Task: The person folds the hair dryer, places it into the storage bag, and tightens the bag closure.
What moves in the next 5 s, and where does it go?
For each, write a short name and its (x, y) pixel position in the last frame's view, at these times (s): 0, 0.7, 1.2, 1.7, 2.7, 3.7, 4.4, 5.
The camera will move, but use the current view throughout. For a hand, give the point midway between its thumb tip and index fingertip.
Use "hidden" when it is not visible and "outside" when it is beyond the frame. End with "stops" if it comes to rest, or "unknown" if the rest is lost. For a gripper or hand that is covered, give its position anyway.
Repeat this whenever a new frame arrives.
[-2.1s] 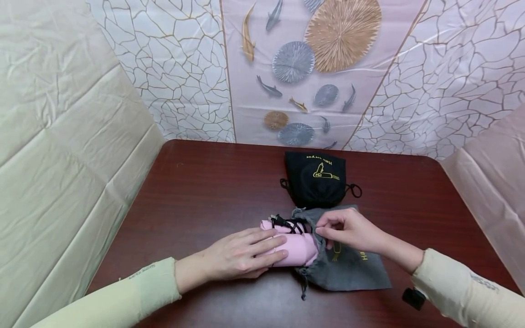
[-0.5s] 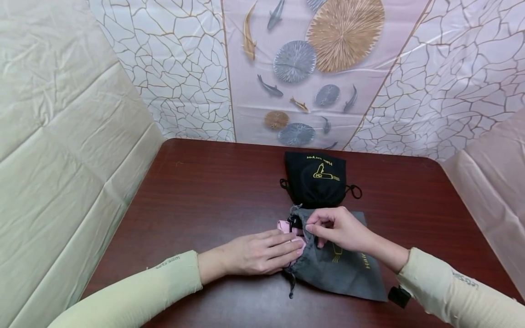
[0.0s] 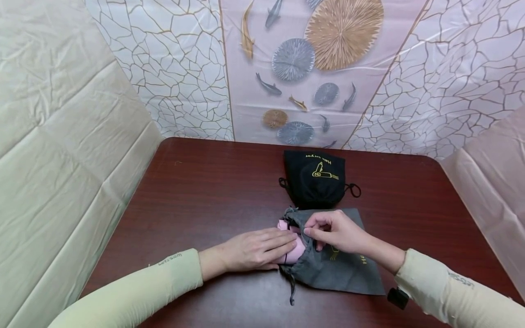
grey drawstring storage bag: (333, 258) (331, 258) (330, 255) (331, 253) (328, 254) (326, 253) (325, 252) (324, 247)
left hand: (292, 253) (279, 251) (286, 246) (297, 246) (283, 216) (293, 222) (293, 214) (288, 213)
right hand: (310, 233) (307, 232) (310, 228) (311, 228) (307, 231) (305, 231) (306, 242) (322, 265)

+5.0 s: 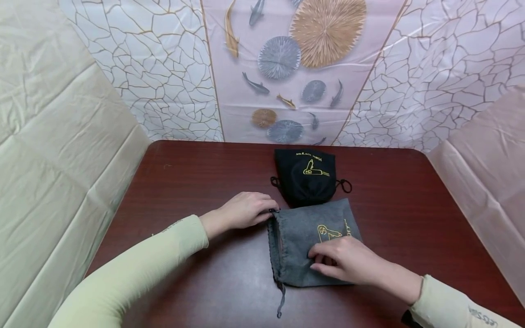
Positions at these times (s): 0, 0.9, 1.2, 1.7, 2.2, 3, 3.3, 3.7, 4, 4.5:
grey drawstring storage bag: (317, 244) (318, 243) (318, 242) (318, 240) (317, 240) (310, 244) (297, 246) (279, 241) (265, 236) (250, 231)
left hand: (279, 213) (278, 213) (276, 215) (274, 217) (271, 216) (259, 230) (243, 240) (222, 256) (212, 263) (201, 268)
right hand: (315, 262) (291, 273) (286, 279) (287, 285) (289, 286) (296, 288) (293, 287) (291, 282) (288, 268) (278, 247)

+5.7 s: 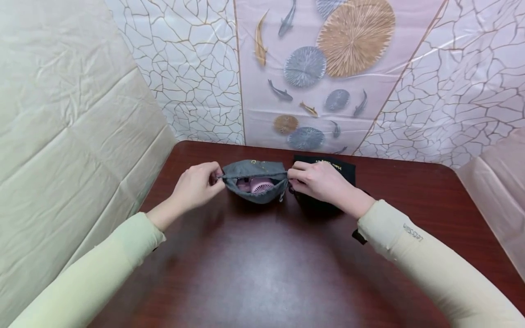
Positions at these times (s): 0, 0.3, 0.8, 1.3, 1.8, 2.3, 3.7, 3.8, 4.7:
pink folded hair dryer: (257, 186) (256, 181) (257, 196) (255, 197) (255, 197) (255, 197) hidden hidden hidden
left hand: (224, 181) (226, 176) (226, 194) (228, 206) (230, 206) (230, 205) (200, 185) (197, 186) (177, 186)
right hand: (297, 180) (293, 178) (291, 193) (291, 204) (290, 212) (282, 208) (325, 181) (329, 181) (344, 179)

